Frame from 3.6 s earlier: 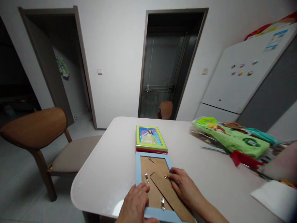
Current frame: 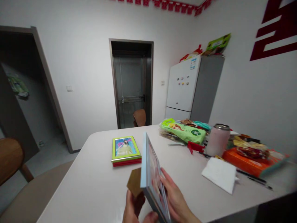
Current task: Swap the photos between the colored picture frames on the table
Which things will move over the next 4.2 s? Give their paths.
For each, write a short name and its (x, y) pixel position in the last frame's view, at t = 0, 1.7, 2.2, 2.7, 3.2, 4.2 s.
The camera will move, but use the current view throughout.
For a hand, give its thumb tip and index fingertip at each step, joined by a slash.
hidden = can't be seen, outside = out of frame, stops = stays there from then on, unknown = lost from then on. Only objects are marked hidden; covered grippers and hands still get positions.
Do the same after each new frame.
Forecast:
light blue picture frame: (153, 178) (170, 168) stops
lime green picture frame: (125, 148) (132, 167) (135, 203) (132, 205) (130, 203) (130, 202)
right hand: (159, 174)/(158, 167) (137, 174)/(136, 158) (153, 200)/(147, 181) (140, 198)/(135, 187) (119, 198)/(118, 199) (123, 177)/(122, 178)

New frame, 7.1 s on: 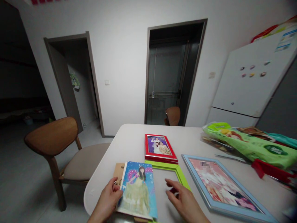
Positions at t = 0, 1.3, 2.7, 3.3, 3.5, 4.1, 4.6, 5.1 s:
brown backing board with stand: (119, 177) (119, 177) (119, 177) (124, 186) (123, 187) (166, 190) stops
photo of woman in yellow dress with cream backing paper: (138, 189) (176, 193) (165, 193) (168, 192) stops
left hand: (123, 190)/(119, 178) outside/(176, 210) (159, 218)/(159, 198) outside/(117, 197) (115, 219)/(117, 195) (160, 220)/(163, 211) outside/(164, 219) outside/(162, 217)
right hand: (169, 189)/(165, 179) (178, 185)/(171, 181) (172, 184)/(174, 170) (129, 209)/(128, 187) (133, 208)/(127, 185) (181, 215)/(173, 198) (179, 187)/(175, 189) outside/(168, 214)

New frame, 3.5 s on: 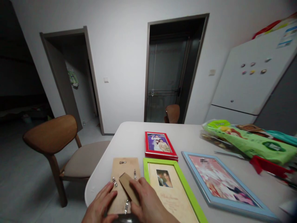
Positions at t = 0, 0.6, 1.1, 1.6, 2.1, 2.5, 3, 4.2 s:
lime green picture frame: (169, 189) (167, 187) (168, 188) (167, 187) (168, 187) (167, 187) (166, 188) (207, 172)
brown backing board with stand: (124, 184) (167, 186) (168, 187) (167, 186) (168, 186) (167, 187) (166, 187) (200, 177)
left hand: (117, 214)/(119, 192) (161, 215)/(164, 206) outside/(165, 214) outside/(163, 212) outside/(161, 215) outside/(160, 213) outside/(160, 213) outside/(188, 186)
right hand: (135, 204)/(128, 182) (182, 210)/(173, 194) (179, 184)/(176, 186) (181, 218)/(169, 210) outside/(169, 216) (161, 191)/(154, 186) (158, 174)/(155, 173) (206, 181)/(191, 176)

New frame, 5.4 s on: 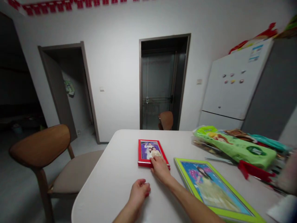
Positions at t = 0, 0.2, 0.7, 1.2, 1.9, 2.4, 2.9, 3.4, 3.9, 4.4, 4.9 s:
red picture frame: (152, 152) (149, 158) (143, 174) (158, 206) (155, 205) (155, 204) (154, 203) (153, 204) (153, 202) (154, 209) (157, 205)
brown backing board with stand: hidden hidden (130, 180) (154, 205) (152, 202) (150, 200) (148, 200) (147, 200) (147, 199) (149, 197) (117, 197)
purple wedding photo with cream backing paper: (152, 151) (149, 157) hidden hidden hidden hidden hidden hidden hidden hidden (157, 204)
left hand: (149, 182)/(146, 180) (144, 176)/(144, 179) (151, 206)/(148, 185) outside outside/(148, 213) outside outside outside outside outside/(141, 197) (107, 193)/(104, 185)
right hand: (152, 167)/(149, 160) (147, 172)/(146, 169) (161, 188)/(156, 173) (171, 204)/(165, 190) (173, 207)/(166, 199) (165, 195)/(161, 192) (147, 211)/(143, 205) (144, 183)/(143, 183) (155, 192)/(153, 184) (165, 208)/(159, 193) (172, 200)/(171, 185)

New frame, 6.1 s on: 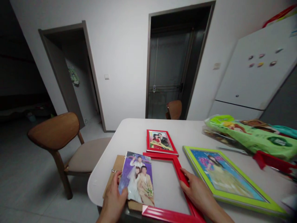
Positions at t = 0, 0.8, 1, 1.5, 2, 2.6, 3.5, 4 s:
brown backing board with stand: (116, 176) (116, 176) (116, 176) (116, 176) (116, 176) (123, 178) (175, 180) (167, 178)
purple wedding photo with cream backing paper: (138, 178) (140, 180) (139, 177) (162, 176) (165, 183) (166, 182) (166, 182) hidden
left hand: (124, 187)/(123, 172) (130, 195)/(131, 180) (140, 206)/(144, 179) (148, 177)/(143, 165) (153, 210)/(155, 186) (112, 214)/(118, 191) (164, 210)/(168, 196) outside/(162, 196)
right hand: (183, 179)/(180, 168) (156, 178)/(155, 168) (146, 172)/(142, 167) (172, 169)/(166, 161) (174, 171)/(169, 167) (126, 210)/(127, 187) (197, 198)/(185, 181) (183, 202)/(174, 189)

